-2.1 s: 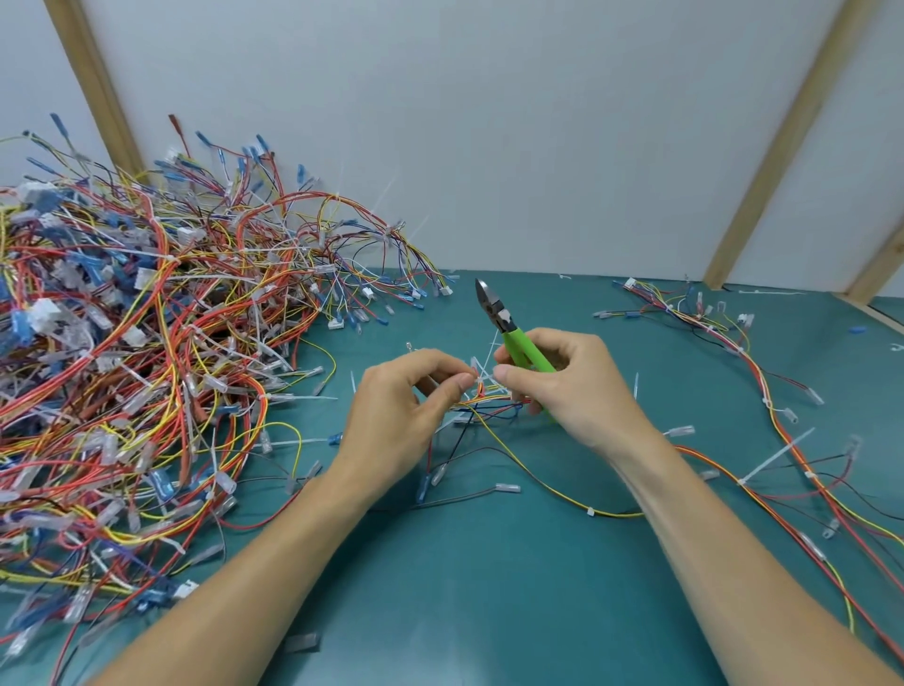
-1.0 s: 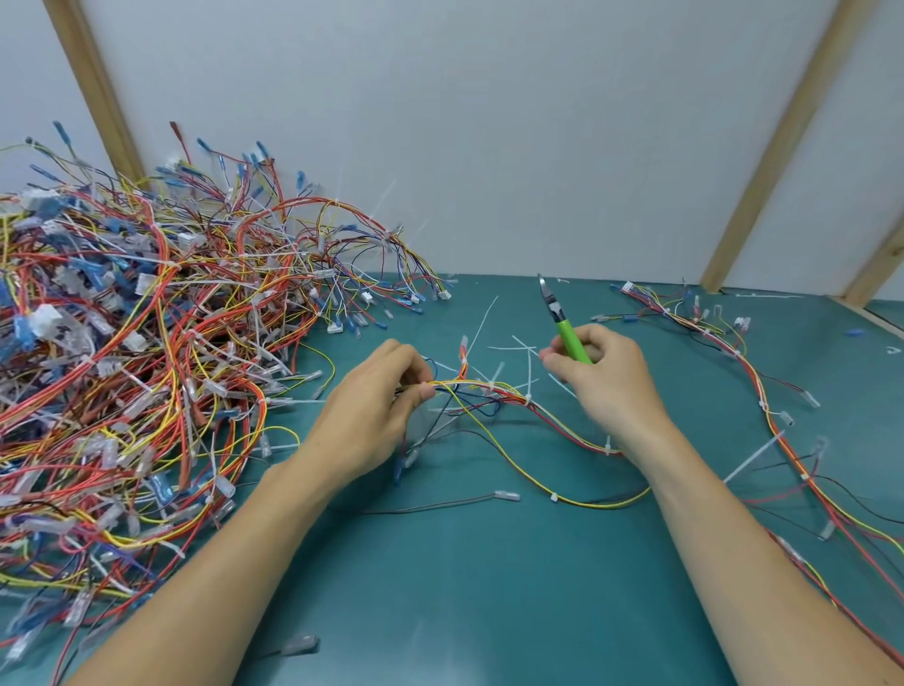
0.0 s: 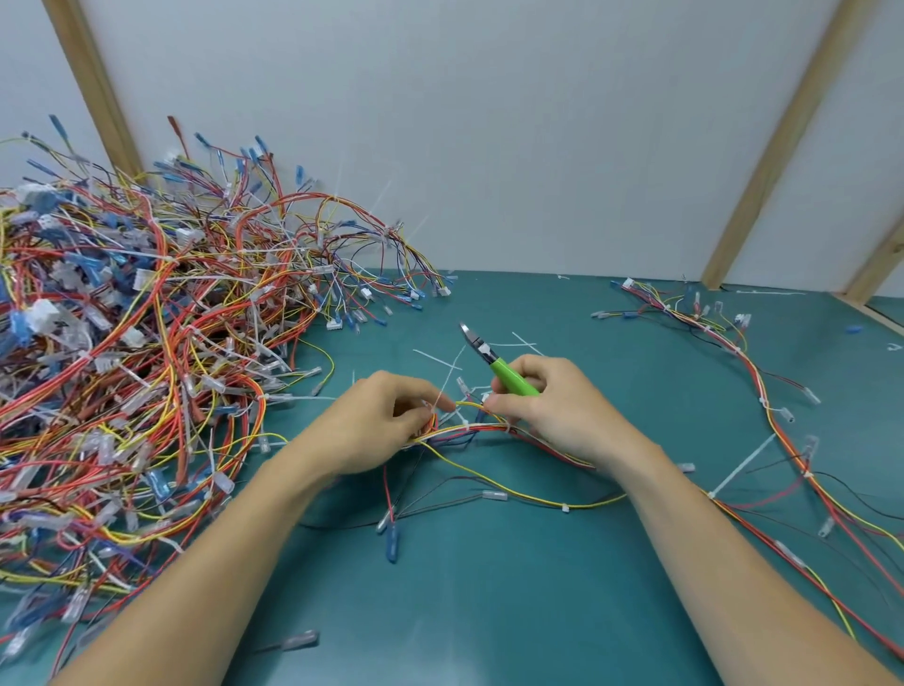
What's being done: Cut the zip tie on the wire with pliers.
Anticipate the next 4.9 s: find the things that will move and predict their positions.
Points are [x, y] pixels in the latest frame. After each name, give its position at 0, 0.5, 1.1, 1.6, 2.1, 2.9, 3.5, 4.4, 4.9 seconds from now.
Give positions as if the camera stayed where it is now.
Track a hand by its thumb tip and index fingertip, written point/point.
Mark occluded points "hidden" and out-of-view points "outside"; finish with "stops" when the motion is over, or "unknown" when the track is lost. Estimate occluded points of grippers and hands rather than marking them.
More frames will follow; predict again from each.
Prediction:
green-handled cutting pliers: [499, 366] [503, 354] [510, 383] [493, 393] [485, 393] [486, 407] [523, 341] [509, 341] [481, 370]
multicolored wire harness with zip ties: [501, 429] [460, 392] [466, 404] [457, 411] [456, 414] [459, 426] [474, 397] [481, 395] [471, 417]
left hand: [427, 408]/[451, 413] [430, 385]/[429, 389] [439, 379]/[439, 389] [435, 362]/[431, 370] [438, 363]/[436, 369] [439, 363]/[439, 369] [395, 353]/[396, 362] [460, 396]/[469, 397] [459, 393]/[451, 409]
right hand: [484, 402]/[494, 397] [490, 405]/[486, 394] [498, 396]/[529, 396] [484, 413]/[506, 393] [469, 412]/[496, 390] [474, 421]/[503, 407] [513, 342]/[529, 375] [502, 376]/[507, 362] [471, 403]/[484, 392]

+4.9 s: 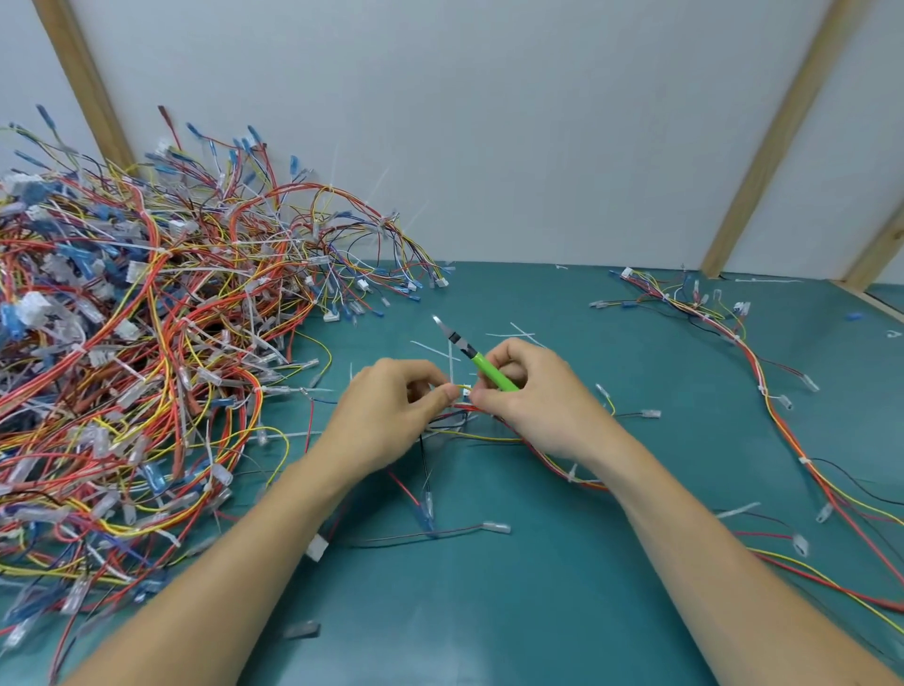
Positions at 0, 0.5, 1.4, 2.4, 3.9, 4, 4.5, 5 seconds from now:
green-handled cutting pliers: [479, 361] [505, 382] [494, 394] [495, 394] [498, 345] [493, 341] [499, 339] [523, 367]
multicolored wire harness with zip ties: [469, 407] [479, 403] [475, 409] [476, 408] [488, 393] [481, 386] [474, 401] [480, 414]
left hand: [457, 384]/[449, 400] [436, 366]/[435, 376] [447, 370]/[446, 371] [444, 366]/[445, 371] [476, 396]/[484, 375] [474, 389]/[480, 373] [448, 380]/[441, 378] [461, 383]/[461, 384]
right hand: [469, 394]/[482, 383] [493, 408]/[513, 388] [485, 414]/[505, 391] [494, 409]/[508, 391] [483, 369]/[490, 377] [476, 365]/[483, 372] [484, 345]/[494, 362] [516, 385]/[532, 377]

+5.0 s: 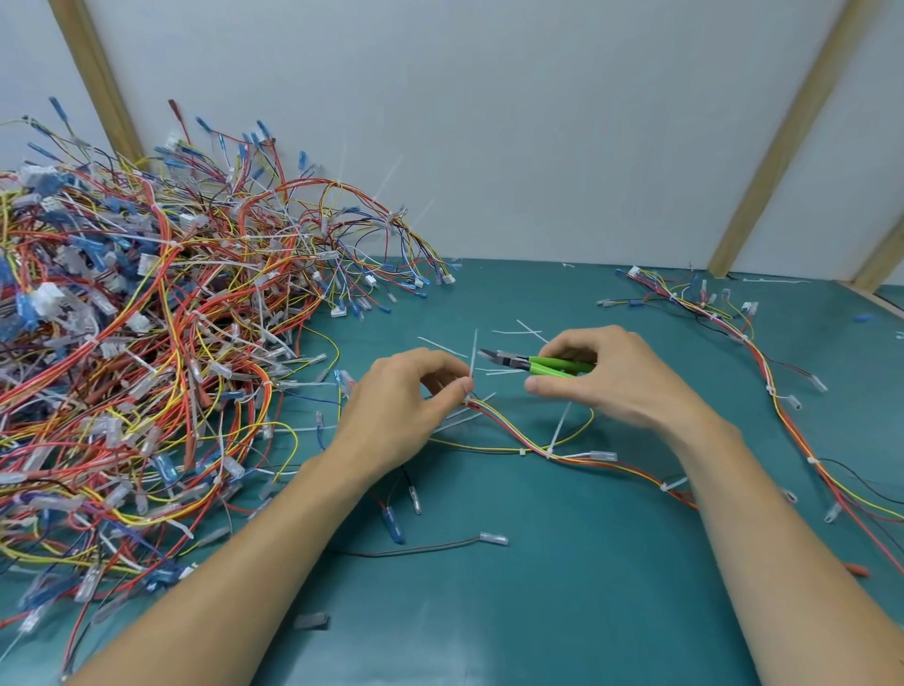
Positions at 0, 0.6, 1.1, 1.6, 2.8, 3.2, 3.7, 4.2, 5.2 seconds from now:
green-handled cutting pliers: [531, 364] [522, 386] [514, 391] [514, 386] [531, 369] [519, 355] [508, 326] [510, 327] [522, 369]
multicolored wire harness with zip ties: [487, 410] [494, 412] [491, 413] [492, 407] [493, 412] [504, 418] [498, 380] [487, 393] [474, 399]
left hand: [469, 379]/[469, 380] [468, 370]/[466, 377] [466, 367]/[464, 376] [444, 350]/[443, 360] [405, 365]/[410, 353] [494, 409]/[494, 393] [508, 404]/[508, 377] [470, 383]/[447, 392] [453, 367]/[451, 377]
right hand: [524, 381]/[539, 374] [516, 409]/[525, 387] [510, 411]/[518, 393] [518, 401]/[516, 387] [545, 397]/[543, 395] [536, 388]/[530, 373] [508, 352]/[512, 342] [499, 350]/[510, 340] [513, 389]/[529, 359]

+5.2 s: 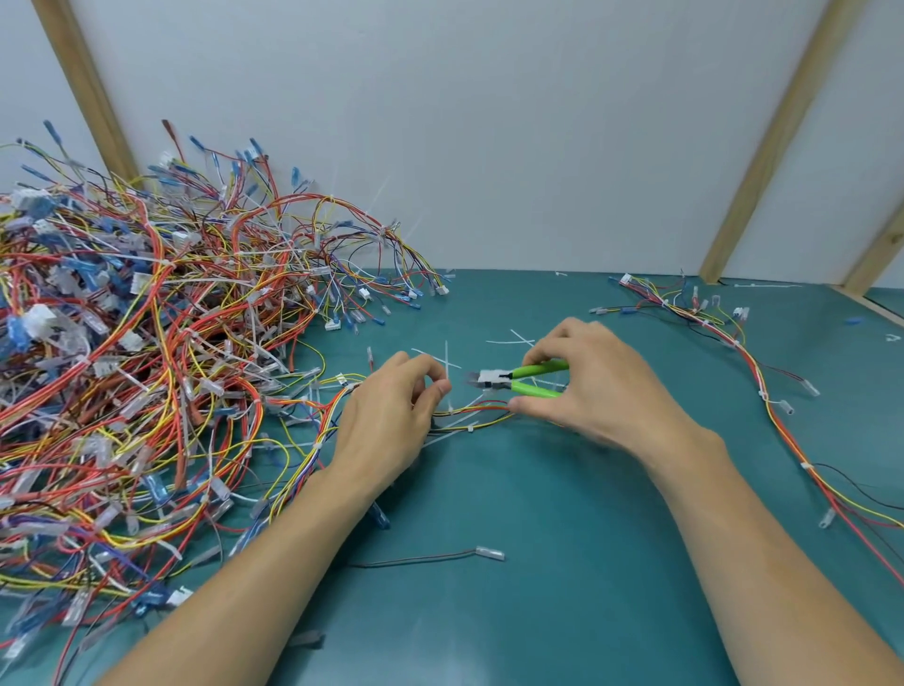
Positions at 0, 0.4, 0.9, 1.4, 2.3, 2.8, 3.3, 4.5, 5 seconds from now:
green-handled cutting pliers: [514, 379] [505, 389] [503, 401] [505, 400] [498, 407] [498, 406] [500, 405] [528, 338] [560, 319]
left hand: [446, 378]/[444, 389] [444, 382]/[440, 388] [446, 380]/[443, 389] [445, 380]/[444, 388] [447, 379]/[448, 385] [449, 378]/[450, 384] [447, 380]/[448, 386] [437, 373]/[442, 376] [455, 408]/[474, 380]
right hand: [506, 400]/[521, 370] [498, 406]/[512, 377] [495, 418]/[508, 386] [499, 412]/[510, 383] [497, 425]/[528, 395] [504, 423]/[530, 395] [509, 419]/[532, 396] [519, 367]/[516, 374] [547, 345]/[539, 352]

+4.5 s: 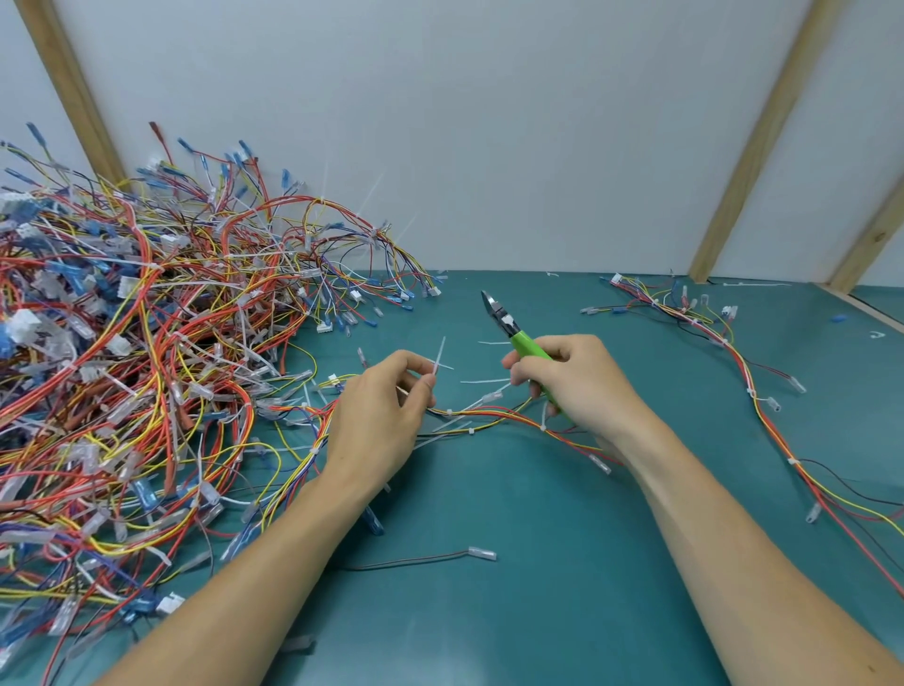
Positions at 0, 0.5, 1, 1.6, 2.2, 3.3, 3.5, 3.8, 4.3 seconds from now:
green-handled cutting pliers: [518, 338] [550, 319] [579, 293] [562, 324] [534, 338] [496, 365] [517, 360] [522, 389] [512, 409]
multicolored wire harness with zip ties: [469, 413] [468, 400] [473, 385] [440, 380] [444, 425] [458, 426] [456, 422] [455, 417] [448, 433]
left hand: [429, 374]/[434, 377] [447, 409]/[466, 380] [470, 386]/[460, 397] [410, 369]/[399, 385] [414, 422]/[464, 398] [448, 421]/[440, 422] [452, 412]/[442, 421] [451, 402]/[444, 411] [452, 396]/[446, 407]
right hand: [510, 367]/[507, 374] [538, 345]/[530, 352] [552, 327]/[544, 316] [551, 367]/[542, 351] [528, 377]/[521, 368] [505, 393]/[496, 382] [515, 383]/[516, 367] [523, 418]/[520, 389] [503, 437]/[522, 406]

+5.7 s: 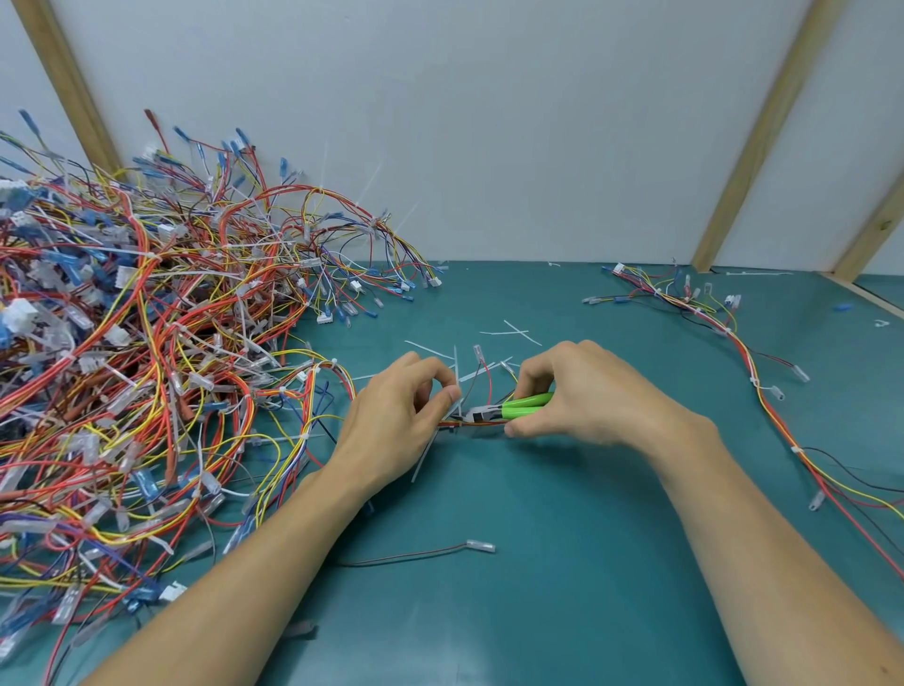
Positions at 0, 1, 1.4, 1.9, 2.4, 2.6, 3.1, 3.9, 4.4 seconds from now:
green-handled cutting pliers: [506, 410] [477, 356] [569, 297] [497, 361] [487, 414] [495, 421] stops
multicolored wire harness with zip ties: [449, 423] [450, 433] [469, 427] [383, 331] [399, 339] [428, 345] [472, 380] [452, 378] [460, 368]
left hand: [455, 386]/[451, 395] [450, 385]/[449, 398] [477, 417]/[459, 412] [372, 333]/[384, 353] [391, 337]/[401, 361] [420, 344]/[425, 366] [472, 379]/[466, 411] [448, 383]/[446, 376] [448, 373]/[452, 379]
right hand: [504, 429]/[523, 411] [477, 395]/[448, 377] [550, 323]/[541, 314] [487, 369]/[498, 389] [468, 431]/[497, 411] [499, 308]/[483, 334] [480, 345]/[466, 352] [504, 330]/[493, 329] [486, 342]/[474, 347]

